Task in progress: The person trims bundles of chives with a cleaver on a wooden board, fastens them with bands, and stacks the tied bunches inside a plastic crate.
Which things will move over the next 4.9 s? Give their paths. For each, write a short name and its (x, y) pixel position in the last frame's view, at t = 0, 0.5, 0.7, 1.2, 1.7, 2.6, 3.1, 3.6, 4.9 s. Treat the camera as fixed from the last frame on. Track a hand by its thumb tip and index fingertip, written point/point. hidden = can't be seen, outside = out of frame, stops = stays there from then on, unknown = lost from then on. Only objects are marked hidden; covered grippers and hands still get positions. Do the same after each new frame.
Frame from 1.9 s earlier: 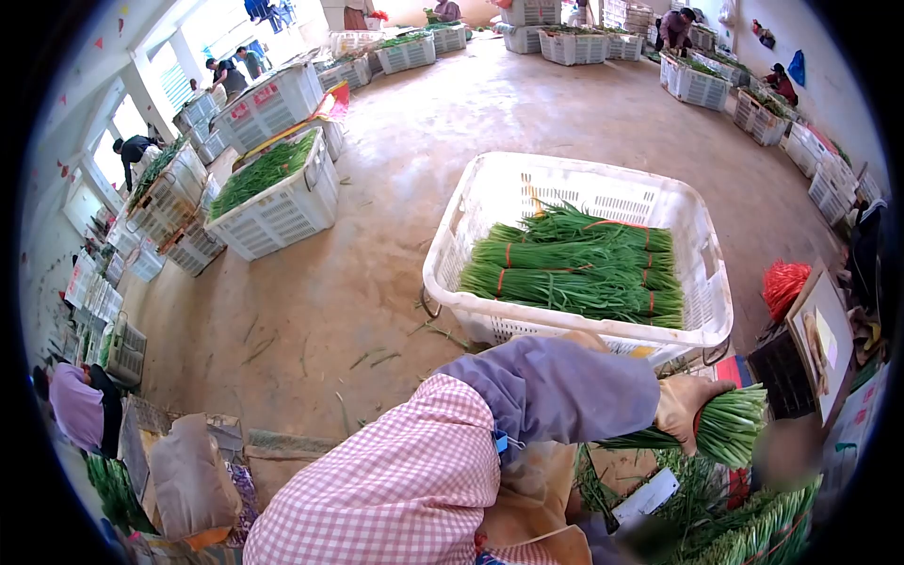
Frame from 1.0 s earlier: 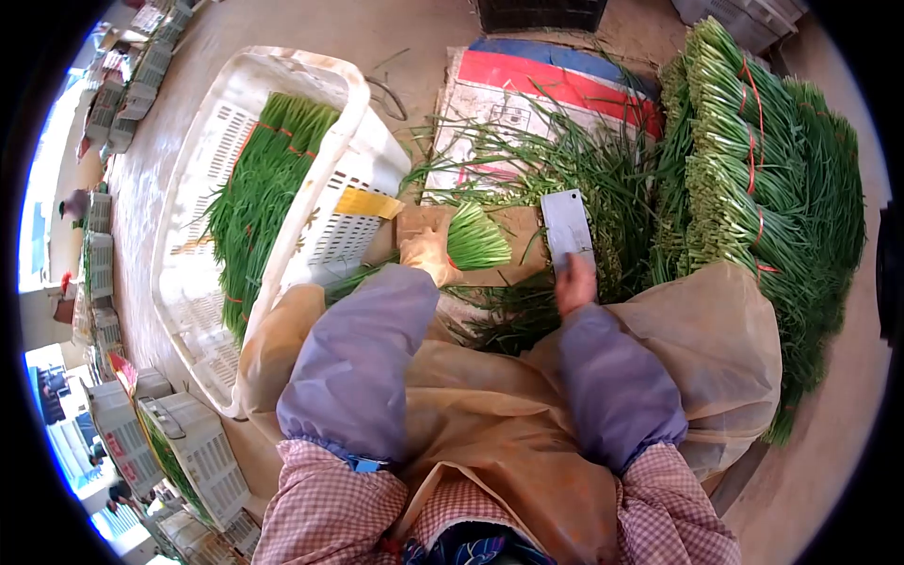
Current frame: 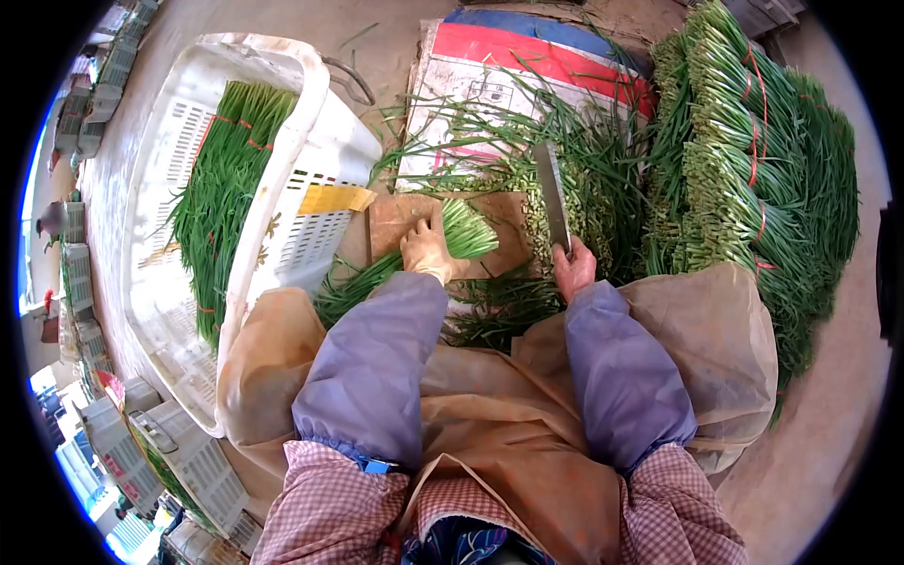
banded bundle of chives: (417, 257) (413, 265) (412, 264) (439, 243) (554, 287) (455, 457) (473, 418) (489, 374) (493, 330)
steel cleaver: (554, 202) (536, 213) (488, 243) (565, 204) (617, 401) stops
left hand: (463, 265)/(434, 202) (461, 269)/(430, 204) (458, 273)/(426, 207) (459, 256)/(427, 202) (570, 370)/(500, 156) (405, 495)/(487, 390) (490, 462)/(514, 335) (524, 411)/(487, 289) (533, 371)/(482, 280)
right hand: (552, 250)/(554, 249) (526, 266)/(530, 263) (503, 289)/(506, 275) (530, 261)/(550, 226) (513, 347)/(563, 243) (602, 459)/(605, 438) (635, 357)/(631, 344) (638, 387)/(622, 384) (824, 318)/(836, 296)

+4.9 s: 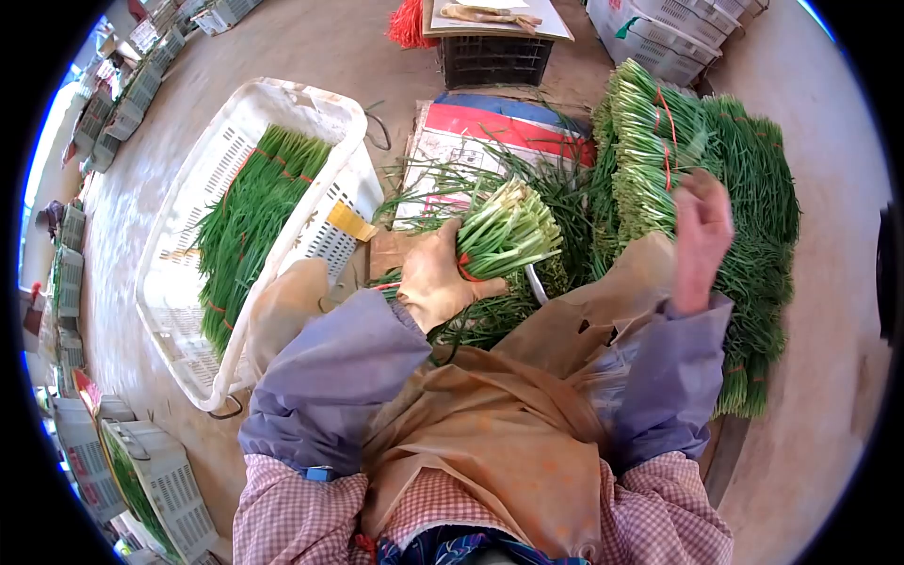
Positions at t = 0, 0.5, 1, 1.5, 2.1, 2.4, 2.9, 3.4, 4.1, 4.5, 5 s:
banded bundle of chives: (469, 257) (451, 248) (458, 245) (473, 272) (498, 289) (502, 302) (508, 289) (455, 246) (439, 220) (462, 245) (470, 258)
left hand: (498, 283)/(462, 227) (483, 273)/(448, 225) (490, 274)/(459, 216) (500, 304)/(504, 241) (505, 329)/(508, 247) (508, 341)/(529, 271) (497, 334)/(512, 256) (425, 231)/(464, 201) (439, 239)/(448, 188) (433, 273)/(466, 215) (433, 287)/(483, 211)
right hand: (684, 189)/(688, 175) (516, 238)/(523, 229) (601, 198)/(589, 206) (565, 197)/(551, 190) (642, 170)/(632, 165) (549, 261)/(540, 260) (659, 176)/(645, 175) (474, 318)/(465, 245) (492, 272)/(502, 233) (562, 222)/(556, 245) (557, 234)/(552, 224)

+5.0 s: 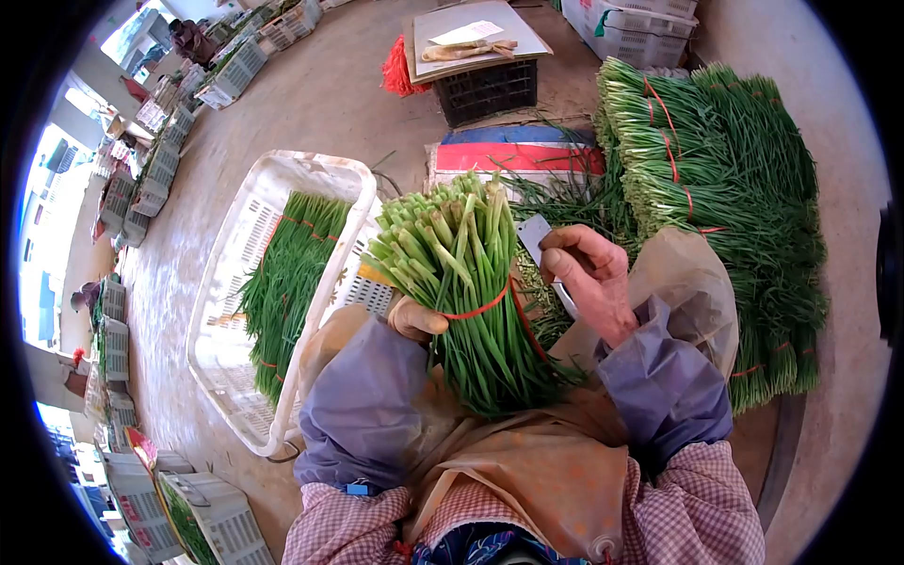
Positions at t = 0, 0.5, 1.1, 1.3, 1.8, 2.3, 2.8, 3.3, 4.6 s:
banded bundle of chives: (473, 294) (493, 299) (484, 311) (463, 323) (441, 320) (448, 317) (445, 280) (417, 263) (374, 275)
left hand: (440, 325)/(482, 248) (460, 344)/(492, 251) (472, 332)/(511, 299) (463, 338)/(497, 261) (446, 335)/(463, 254) (450, 324)/(465, 246) (429, 281)/(429, 222) (386, 260)/(384, 207) (354, 285)/(374, 221)
right hand: (547, 257)/(541, 249) (536, 286)/(541, 282) (534, 290)/(528, 269) (536, 287)/(535, 265) (516, 297)/(503, 284) (490, 316)/(494, 309) (483, 319)/(494, 252) (446, 311)/(458, 245) (499, 238)/(491, 231)

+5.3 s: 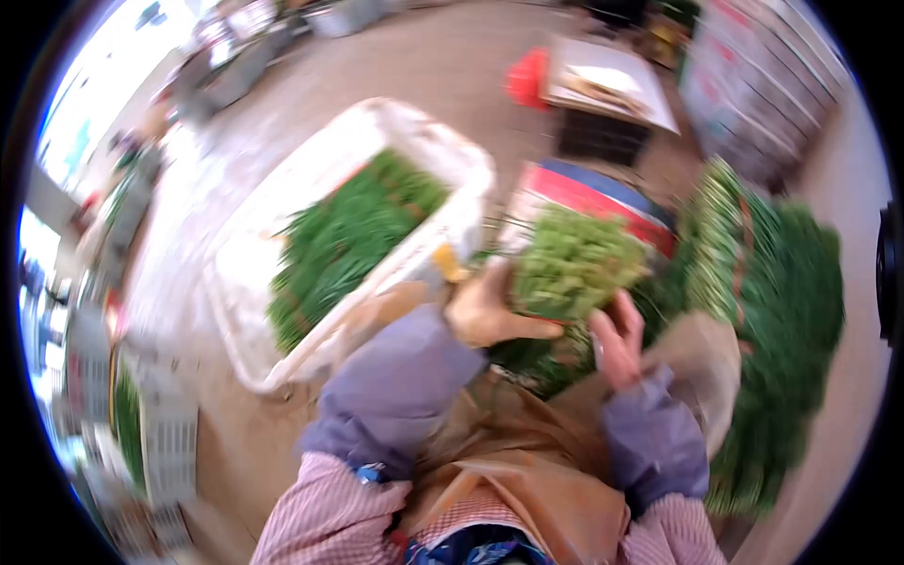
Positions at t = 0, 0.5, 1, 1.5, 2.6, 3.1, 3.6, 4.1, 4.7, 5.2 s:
banded bundle of chives: (565, 290) (531, 293) (544, 302) (532, 299) (539, 303) (552, 297) (539, 304) stops
left hand: (555, 338)/(566, 269) (537, 298)/(526, 228) (533, 317)/(536, 228) (543, 299)/(522, 229) (550, 310)/(526, 227) unknown
right hand: (590, 316)/(591, 288) (569, 317)/(588, 281) (578, 316)/(600, 287) (563, 319)/(588, 282) (555, 323)/(577, 286) (552, 325)/(569, 290) (558, 324)/(577, 289) (557, 325)/(575, 290) (561, 325)/(579, 288) (570, 319)/(579, 289)

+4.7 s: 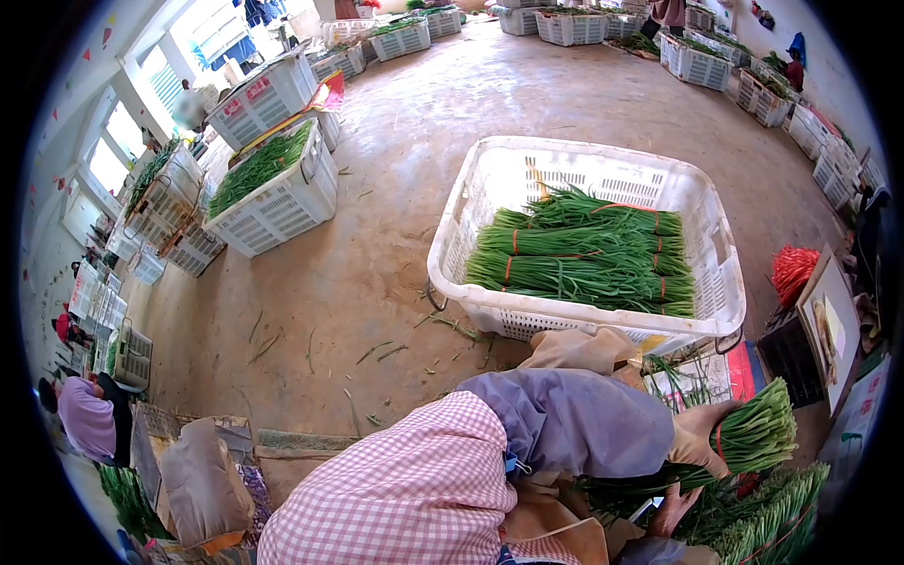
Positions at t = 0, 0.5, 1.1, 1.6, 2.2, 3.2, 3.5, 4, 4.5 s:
banded bundle of chives: (695, 456) (695, 454) (702, 446) (699, 445) (692, 443) (693, 385) (685, 365) (712, 376) (740, 361)
left hand: (722, 473)/(750, 409) (723, 473)/(750, 408) (730, 464)/(752, 403) (728, 461)/(745, 400) (734, 457)/(751, 416) (752, 333)/(760, 359) (737, 300)/(756, 311) (751, 354)/(765, 359) (691, 261)/(685, 240)
right hand: (677, 480)/(703, 466) (685, 482)/(701, 466) (710, 483)/(714, 462) (671, 468)/(710, 464) (670, 468)/(720, 457) (662, 489)/(701, 451) (667, 497)/(688, 473) (731, 486)/(772, 468) (710, 383)/(766, 354)

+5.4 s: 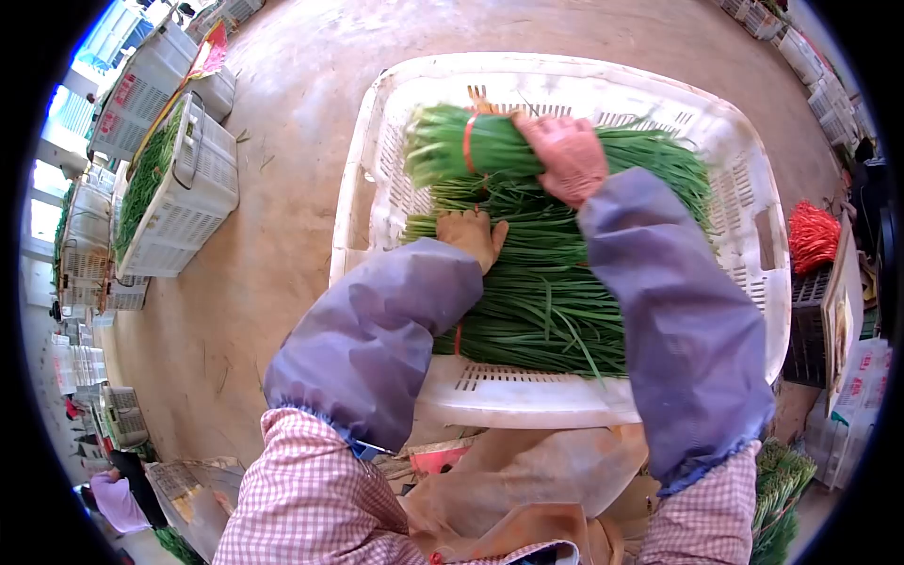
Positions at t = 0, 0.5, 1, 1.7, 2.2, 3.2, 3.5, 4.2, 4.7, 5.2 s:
banded bundle of chives: (544, 151) (536, 202) (550, 218) (568, 241) hidden hidden hidden hidden hidden hidden
banded bundle of chives: hidden hidden hidden hidden hidden (760, 558) (759, 564) outside outside (715, 512)
left hand: (503, 222)/(478, 223) (517, 187)/(499, 192) (490, 174)/(474, 179) (487, 162)/(471, 161) (663, 260)/(671, 234) outside/(681, 548) outside/(676, 556) outside/(677, 560) outside/(744, 548) outside/(766, 523)
right hand: (546, 163)/(518, 115) (525, 204)/(499, 176) (521, 222)/(513, 181) (784, 370)/(788, 359) outside outside unknown

